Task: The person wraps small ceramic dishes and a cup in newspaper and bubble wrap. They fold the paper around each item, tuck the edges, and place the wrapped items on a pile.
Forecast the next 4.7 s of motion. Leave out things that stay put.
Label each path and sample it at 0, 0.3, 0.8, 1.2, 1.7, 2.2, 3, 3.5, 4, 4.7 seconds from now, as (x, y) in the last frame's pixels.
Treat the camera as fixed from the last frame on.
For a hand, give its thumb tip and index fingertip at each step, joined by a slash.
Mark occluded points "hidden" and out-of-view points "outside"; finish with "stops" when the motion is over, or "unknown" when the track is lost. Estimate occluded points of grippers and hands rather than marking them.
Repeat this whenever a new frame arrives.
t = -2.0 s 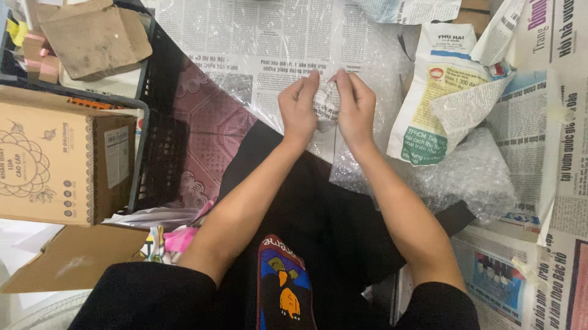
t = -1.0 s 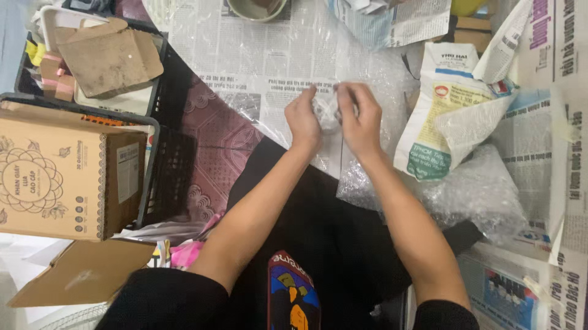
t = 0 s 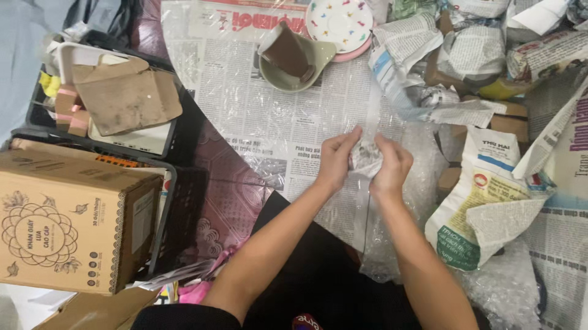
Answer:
small newspaper-wrapped cup: (366, 158) (372, 165) (375, 171) (375, 170) (373, 171) (382, 165) (372, 168) (370, 169) (379, 155) (375, 146)
left hand: (357, 132)/(365, 145) (368, 143)/(366, 161) (373, 153)/(378, 159) (371, 145)/(376, 158) (368, 144)/(374, 154) (381, 155)/(375, 145) (371, 145)/(363, 161) (367, 150)/(361, 161) (359, 135)/(373, 138) (365, 140)/(367, 130)
right hand: (383, 138)/(374, 143) (386, 148)/(380, 154) (387, 150)/(381, 163) (397, 150)/(389, 154) (386, 156)/(383, 167) (400, 154)/(393, 163) (386, 151)/(378, 155) (368, 158)/(374, 170) (405, 139)/(393, 145) (360, 162)/(371, 144)

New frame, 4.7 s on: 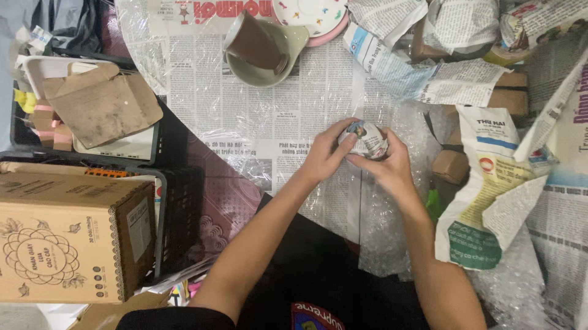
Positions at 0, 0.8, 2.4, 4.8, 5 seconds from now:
small newspaper-wrapped cup: (365, 140) (370, 114) (384, 90) hidden hidden
left hand: (353, 137)/(356, 122) (346, 134)/(345, 114) (326, 125)/(326, 105) (318, 134)/(314, 118) (311, 127)/(319, 112)
right hand: (351, 159)/(361, 137) (354, 134)/(368, 115) (370, 117)/(380, 96) unknown

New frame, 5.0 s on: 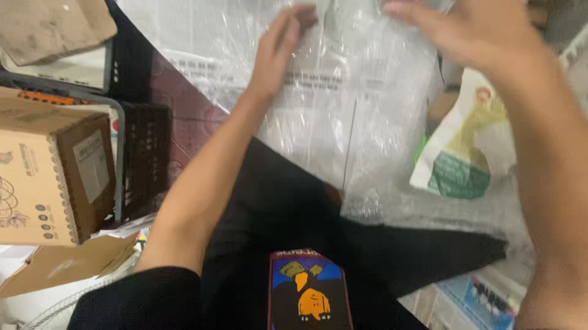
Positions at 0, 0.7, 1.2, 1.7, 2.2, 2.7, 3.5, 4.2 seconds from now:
clear drinking glass: hidden (345, 87) (345, 93) (350, 109) (350, 109) (377, 108) (431, 106) (315, 160)
newspaper sheet with yellow and green print: (464, 133) (464, 133) (520, 128) (564, 202) (419, 121) (328, 105) (263, 94) (306, 123)
left hand: (302, 28)/(313, 13) (352, 119)/(340, 59) (350, 123)/(337, 61) (355, 125)/(341, 82) (419, 166)/(416, 119) (305, 104)/(305, 96) (232, 104)/(228, 89) (273, 130)/(269, 118)

